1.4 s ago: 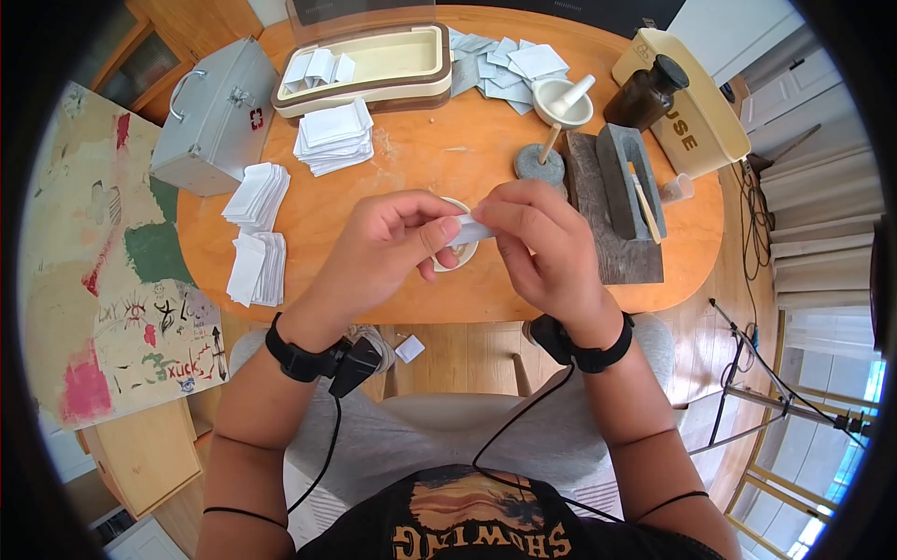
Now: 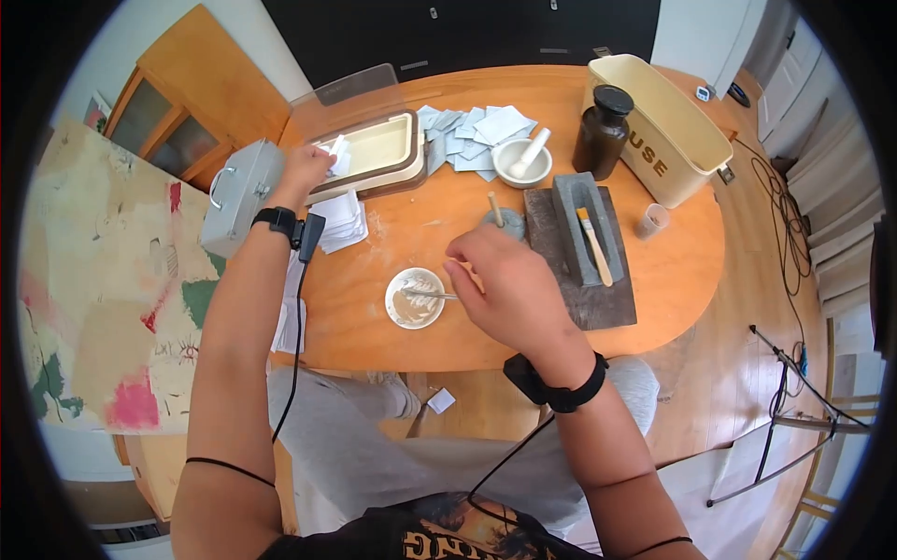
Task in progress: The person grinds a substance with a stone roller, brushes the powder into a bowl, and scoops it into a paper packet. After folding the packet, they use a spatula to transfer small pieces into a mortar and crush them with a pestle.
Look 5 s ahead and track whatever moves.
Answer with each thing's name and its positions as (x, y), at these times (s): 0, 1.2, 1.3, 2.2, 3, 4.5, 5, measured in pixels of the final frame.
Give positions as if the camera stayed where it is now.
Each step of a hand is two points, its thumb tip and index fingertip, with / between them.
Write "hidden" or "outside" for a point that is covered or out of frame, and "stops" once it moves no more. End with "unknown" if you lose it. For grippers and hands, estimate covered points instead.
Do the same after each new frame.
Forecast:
left hand: (335, 155)/(331, 162) (340, 153)/(320, 152) (340, 156)/(320, 148) (384, 424)/(428, 394) (316, 353)/(320, 328) (387, 346)/(383, 342) (391, 332)/(387, 329)
right hand: (453, 266)/(460, 260) (455, 269)/(469, 270) (454, 270)/(468, 271) (451, 270)/(452, 222) (542, 238)/(548, 185) (624, 507)/(630, 515) (726, 354)/(733, 332)

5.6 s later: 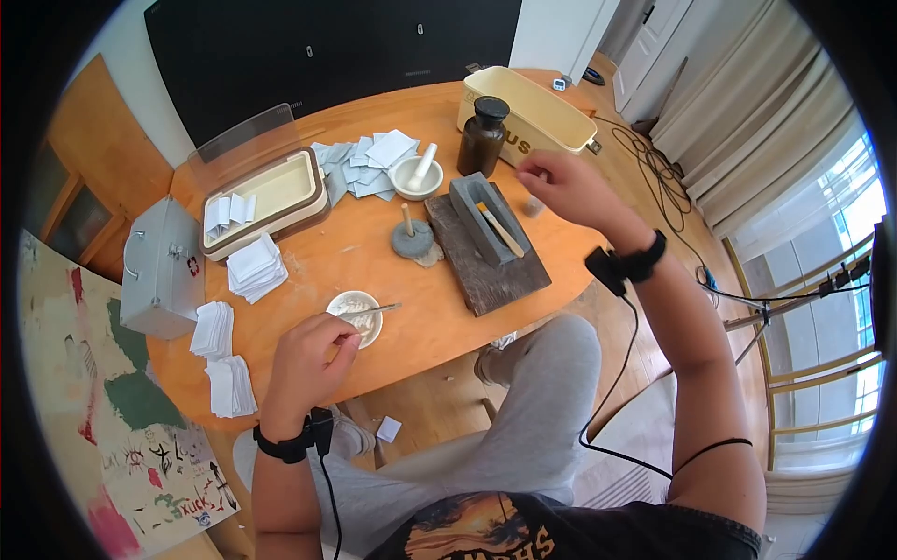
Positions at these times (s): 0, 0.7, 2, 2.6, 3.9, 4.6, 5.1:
small white bowl of powder: (355, 318) (355, 318) (333, 236) stops
thin metal spatula: (370, 309) (370, 309) (370, 309) (325, 247) (378, 190) (566, 185) (551, 194)
white ceramic mortar: (416, 178) (422, 184) (368, 328) (339, 318) (346, 313) stops
white ceramic pestle: (422, 167) (422, 167) (422, 167) (422, 167) (358, 299) stops
left hand: (355, 339)/(350, 338) (365, 345)/(338, 294) (344, 265)/(321, 215) (316, 284)/(292, 255) (357, 347)/(325, 288) (360, 349)/(335, 289) (359, 350)/(337, 287)
right hand: (522, 178)/(521, 176) (389, 197)/(408, 162) (386, 360)/(378, 300) (329, 273)/(345, 248) (413, 191)/(416, 187) (587, 181)/(592, 186) (574, 183)/(576, 180)

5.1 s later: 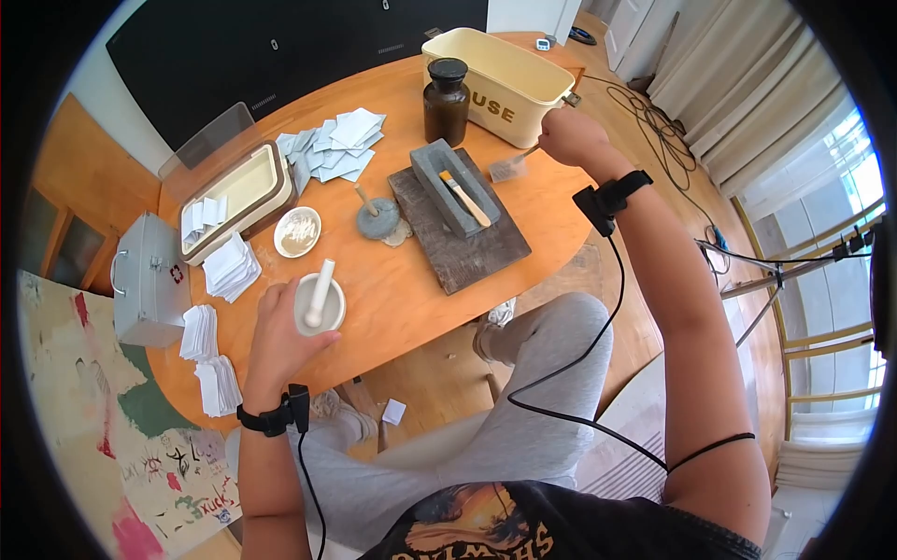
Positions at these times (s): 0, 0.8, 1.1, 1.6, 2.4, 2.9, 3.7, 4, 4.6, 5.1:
thin metal spatula: (527, 154) (549, 143) (569, 161) (548, 163) (523, 137) (324, 302) (325, 314) (324, 313) (346, 272) (324, 271)
small clear plastic cup of brown pieces: (506, 169) (514, 166) (497, 176) (493, 178) (304, 232) (296, 332) (300, 332) (293, 330) (272, 324) (278, 325)
left hand: (329, 341)/(301, 279) (518, 176)/(511, 147) (512, 176)/(502, 153) (508, 171)/(498, 156) (315, 247)/(301, 202) (297, 355)/(271, 322) (300, 347)/(276, 318) (292, 340)/(268, 315) (274, 333)/(249, 312) (281, 334)/(257, 313)
right hand: (550, 139)/(554, 137) (581, 140)/(582, 146) (599, 163)/(601, 170) (575, 163)/(579, 173) (557, 144)/(561, 163) (311, 317)/(328, 308) (308, 309)/(327, 306) (310, 299)/(334, 304) (337, 261)/(355, 270) (319, 276)/(334, 273)

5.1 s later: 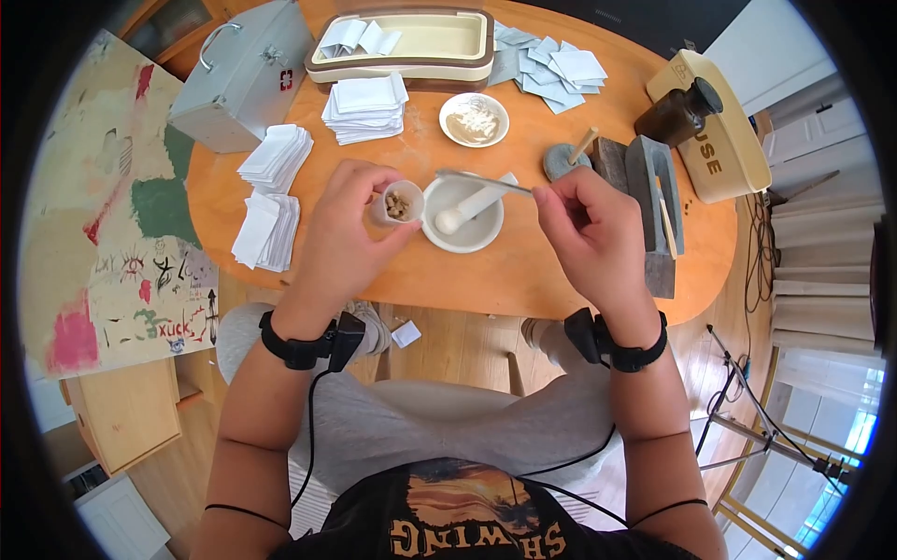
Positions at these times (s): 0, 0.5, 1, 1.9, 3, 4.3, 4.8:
thin metal spatula: (488, 181) (450, 220) (460, 216) (467, 206) (466, 225) (490, 176) (461, 221)
small clear plastic cup of brown pieces: (398, 204) (421, 220) (414, 218) (410, 212) (412, 216) (391, 202) (436, 226)
left hand: (411, 222)/(399, 180) (428, 241)/(425, 196) (426, 237)/(422, 193) (424, 232)/(419, 191) (422, 238)/(420, 192) (401, 218)/(388, 178) (446, 249)/(441, 198)
right hand: (532, 197)/(549, 207) (483, 239)/(507, 247) (495, 207)/(510, 228) (507, 193)/(522, 215) (506, 217)/(524, 234) (529, 183)/(546, 192) (490, 215)/(508, 226)

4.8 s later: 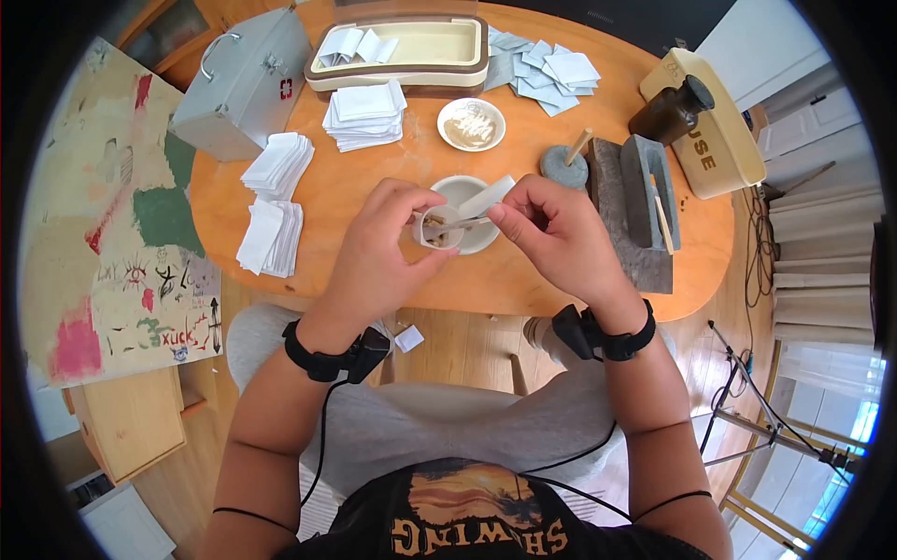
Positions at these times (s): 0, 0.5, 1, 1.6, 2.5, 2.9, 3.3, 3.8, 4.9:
thin metal spatula: (461, 223) (497, 225) (493, 137) (484, 139) stops
white ceramic mortar: (461, 213) (461, 213) (461, 213) (461, 213) (461, 213) (462, 219) (466, 215) (480, 231) hidden
white ceramic pestle: (484, 200) (484, 200) (484, 200) (484, 200) (484, 200) (474, 212) (468, 211) (491, 203) (496, 215)
small clear plastic cup of brown pieces: (437, 228) (460, 233) (455, 232) (504, 242) (688, 210) stops
left hand: (447, 250)/(441, 201) (468, 257)/(463, 208) (463, 251)/(454, 206) (506, 271)/(503, 213) (391, 225)/(404, 210) (452, 252)/(443, 186) (464, 257)/(455, 175) (477, 270)/(472, 189) unknown
right hand: (489, 216)/(506, 226) (508, 214)/(512, 212) (503, 134)/(508, 136) (490, 262)/(515, 208) (688, 196)/(705, 192) (543, 171)/(568, 171) (482, 193)/(484, 182) (492, 208)/(499, 188) (493, 225)/(500, 205)

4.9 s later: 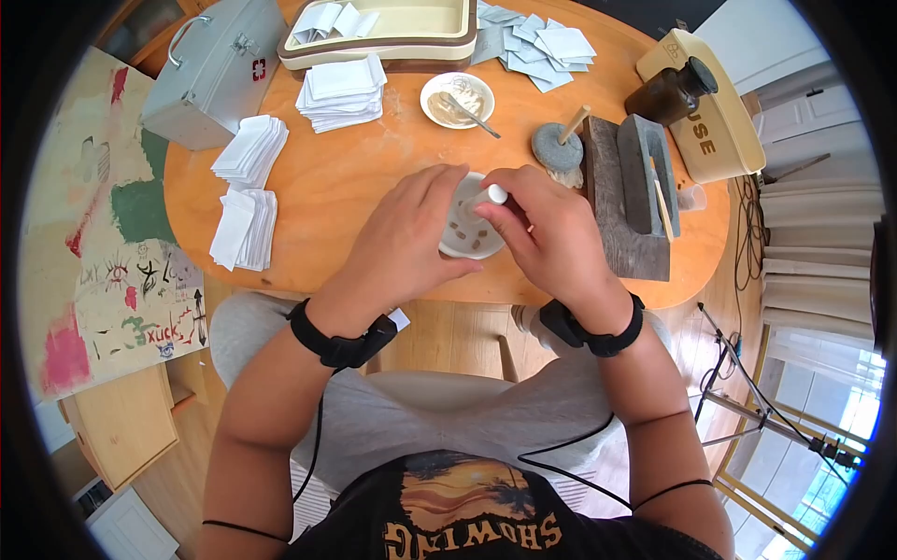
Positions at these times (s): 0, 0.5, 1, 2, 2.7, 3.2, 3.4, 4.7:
white ceramic pestle: (486, 200) (485, 201) (483, 199) (479, 200) (488, 194) (481, 200) (487, 195) (469, 198)

